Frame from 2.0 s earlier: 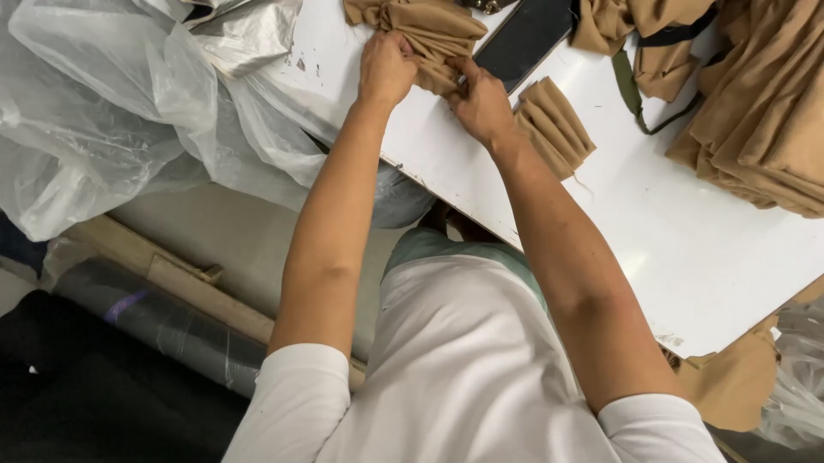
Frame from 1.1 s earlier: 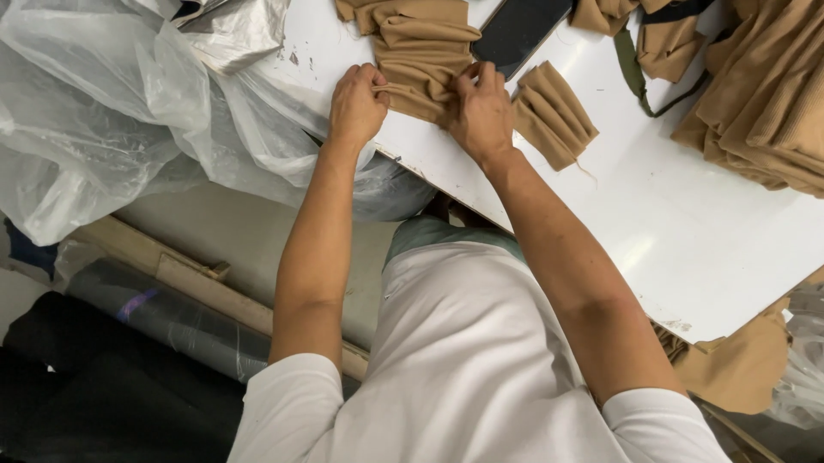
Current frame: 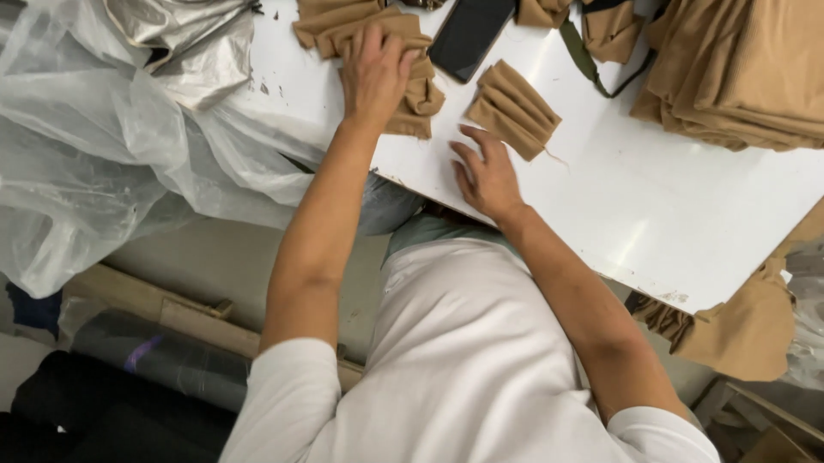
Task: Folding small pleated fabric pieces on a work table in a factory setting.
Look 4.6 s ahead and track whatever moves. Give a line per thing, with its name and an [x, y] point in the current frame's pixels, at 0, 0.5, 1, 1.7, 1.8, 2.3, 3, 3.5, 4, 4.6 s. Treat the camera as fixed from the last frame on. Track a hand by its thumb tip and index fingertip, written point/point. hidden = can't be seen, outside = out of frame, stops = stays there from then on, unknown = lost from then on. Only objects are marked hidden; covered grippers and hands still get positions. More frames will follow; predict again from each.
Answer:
tan fabric band: hidden hidden outside [774, 358] [791, 384] outside [790, 294] [735, 276] [721, 281] [718, 297]
left hand: [416, 52]/[398, 52] [433, 43]/[428, 48] outside [755, 293]/[720, 278] [767, 306]/[725, 286] [752, 280]/[799, 242] [720, 246]/[730, 222] [695, 194]/[703, 180] [658, 197]/[668, 189] [679, 210]/[686, 208]
right hand: [456, 161]/[454, 142] [601, 255]/[605, 247] [628, 306]/[635, 301] [712, 308]/[699, 304] [738, 347]/[721, 326] outside/[821, 338] [750, 282]/[764, 269] [695, 292]/[701, 255] [713, 306]/[718, 262] [688, 317]/[690, 274]

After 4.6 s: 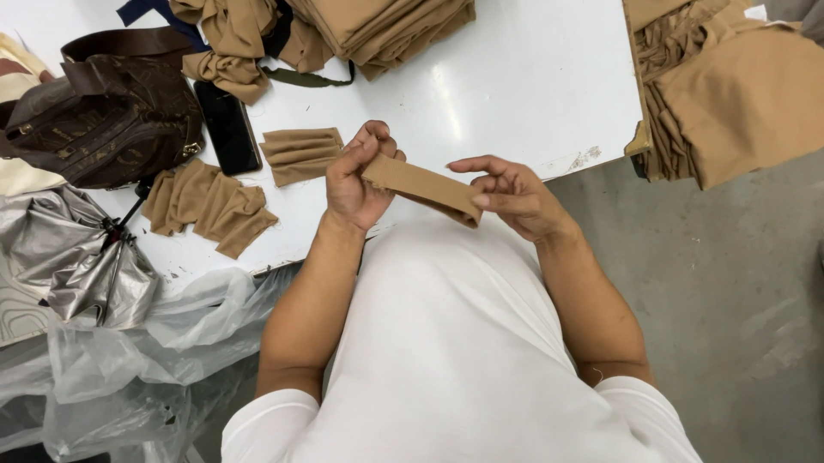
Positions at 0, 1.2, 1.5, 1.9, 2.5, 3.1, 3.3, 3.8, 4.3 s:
tan fabric band: [424, 188] [432, 196] [427, 180] [391, 186] [320, 177] [275, 228] [259, 227] [255, 235] [255, 235]
left hand: [375, 141]/[384, 133] [397, 197]/[390, 197] [398, 190]/[378, 186] [355, 200]/[349, 196] [278, 178]/[274, 181] [239, 256]/[235, 253] [227, 252]/[204, 249] [212, 147]/[216, 144] [209, 7]/[194, 4]
right hand: [480, 204]/[456, 167] [454, 189]/[446, 167] [444, 178]/[453, 142] [411, 189]/[418, 177] [331, 169]/[342, 161] [278, 216]/[277, 203] [263, 213]/[259, 187] [387, 179]/[394, 182] [483, 196]/[484, 203]

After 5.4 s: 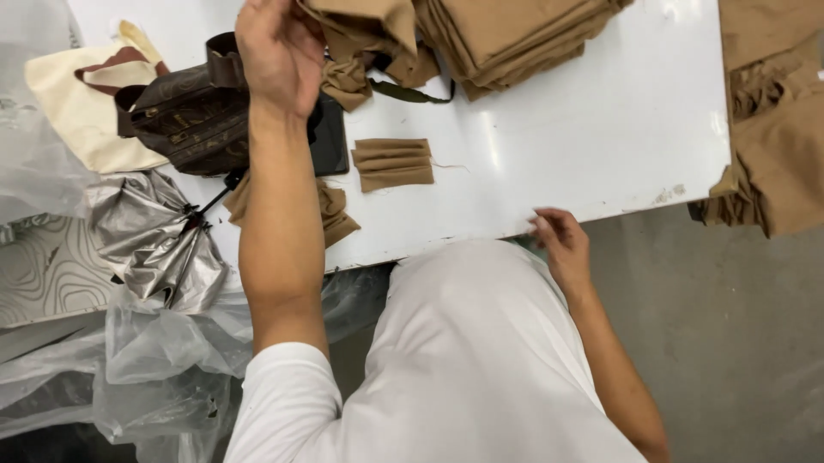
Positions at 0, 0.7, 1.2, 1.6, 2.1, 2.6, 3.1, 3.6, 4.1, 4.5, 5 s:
tan fabric band: hidden [469, 179] [509, 203] [514, 180] [514, 179] [504, 198] [524, 195] [517, 206] [516, 201] [531, 198] [508, 214]
tan fabric band: hidden [589, 159] [612, 168] [561, 170] stops
right hand: [542, 219]/[539, 211] [568, 176]/[597, 149] [607, 187]/[618, 176] [590, 213]/[607, 195] [536, 191]/[532, 172] [543, 188]/[534, 197] [531, 193]/[526, 192] [566, 176]/[540, 174] [543, 202]/[519, 188] [575, 185]/[560, 187] [548, 234]/[544, 219]

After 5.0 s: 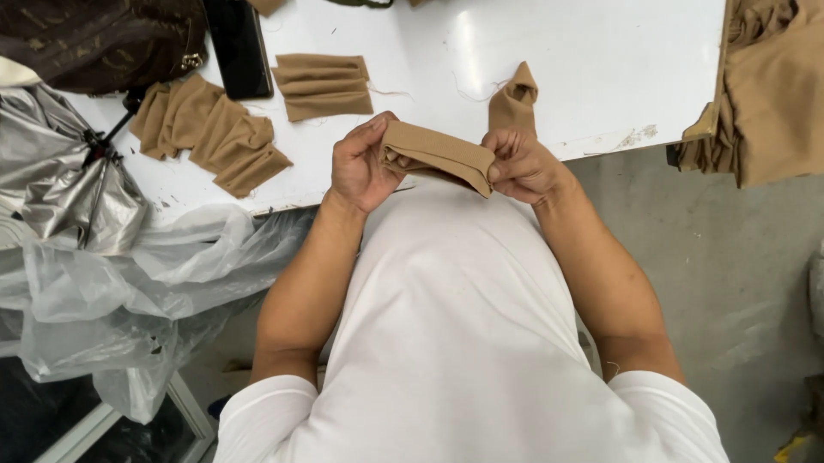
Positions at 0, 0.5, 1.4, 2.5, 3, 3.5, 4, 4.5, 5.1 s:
tan fabric band: [438, 156] [386, 175] [327, 113] stops
tan fabric band: [514, 102] [514, 102] [514, 102] [462, 113] [439, 121] [510, 130] [601, 129] [570, 126] [562, 118]
left hand: [381, 126]/[385, 141] [339, 157]/[331, 164] [298, 117]/[280, 106] [411, 122]/[410, 98] [422, 111]/[438, 96] [462, 120]/[484, 100] [544, 128]/[564, 136] [496, 89]/[508, 100] [486, 116]/[472, 109]
right hand: [485, 181]/[482, 162] [433, 205]/[432, 175] [370, 105]/[362, 83] [487, 125]/[494, 111] [459, 110]/[460, 100] [559, 115]/[553, 100] [655, 128]/[649, 115] [647, 113]/[640, 125] [624, 96]/[617, 84]

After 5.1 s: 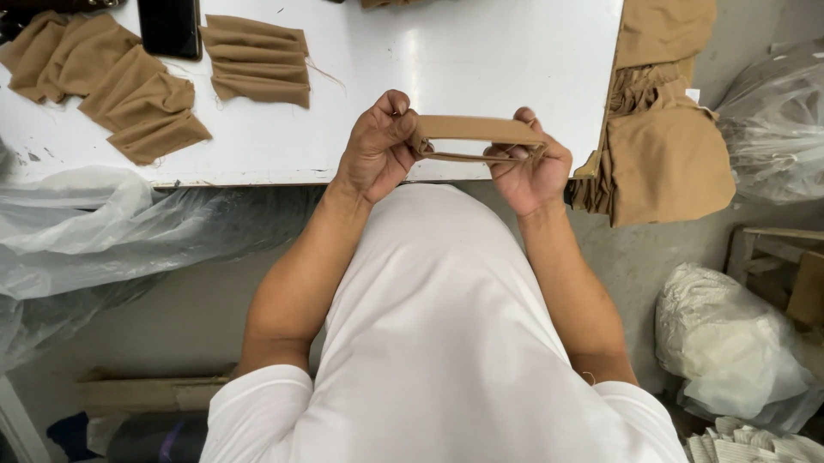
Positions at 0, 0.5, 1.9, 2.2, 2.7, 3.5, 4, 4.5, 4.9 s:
tan fabric band: [476, 135] [464, 125] [415, 152] [374, 153] [274, 173] [168, 151] stops
left hand: [414, 122]/[402, 114] [396, 107]/[391, 107] [382, 154]/[371, 149] [334, 154]/[324, 142] [226, 185]/[222, 166] [101, 165]/[84, 149] outside outside outside
right hand: [529, 130]/[524, 118] [527, 124]/[529, 96] [443, 158]/[456, 149] [407, 152]/[416, 141] [307, 162]/[310, 149] [233, 134]/[236, 124] [451, 175]/[460, 167] [492, 218]/[502, 215] [372, 134]/[385, 102]

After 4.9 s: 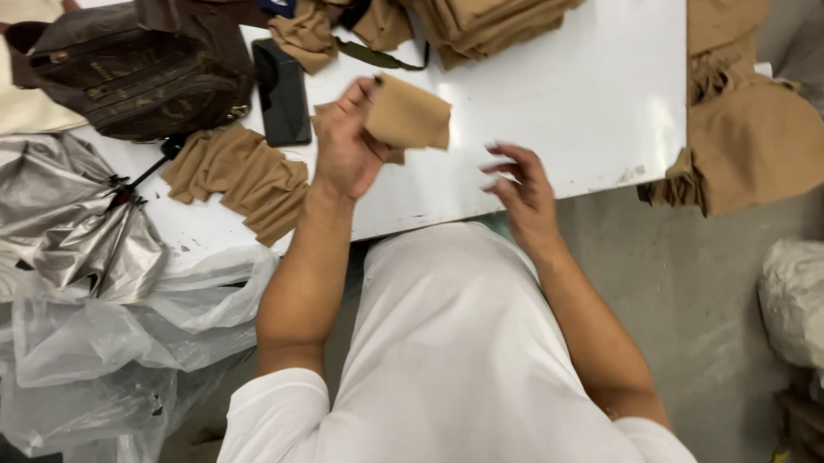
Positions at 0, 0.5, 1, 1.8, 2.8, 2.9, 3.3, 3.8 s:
tan fabric band: [408, 114] [487, 177] [497, 166] [497, 166] [494, 170] [498, 173] [515, 164] [485, 185]
left hand: [372, 93]/[375, 92] [448, 147]/[449, 166] [392, 145]/[392, 143] [300, 84]/[260, 82] [491, 184]/[485, 188] [502, 187]/[493, 196] [519, 192]/[510, 151] [470, 171]/[464, 177]
right hand: [498, 178]/[505, 149] [535, 153]/[527, 163] [540, 171]/[542, 167] [542, 164]/[540, 164] [520, 155]/[523, 151] [529, 154]/[530, 151] [556, 153]/[556, 148] [524, 163]/[524, 168]

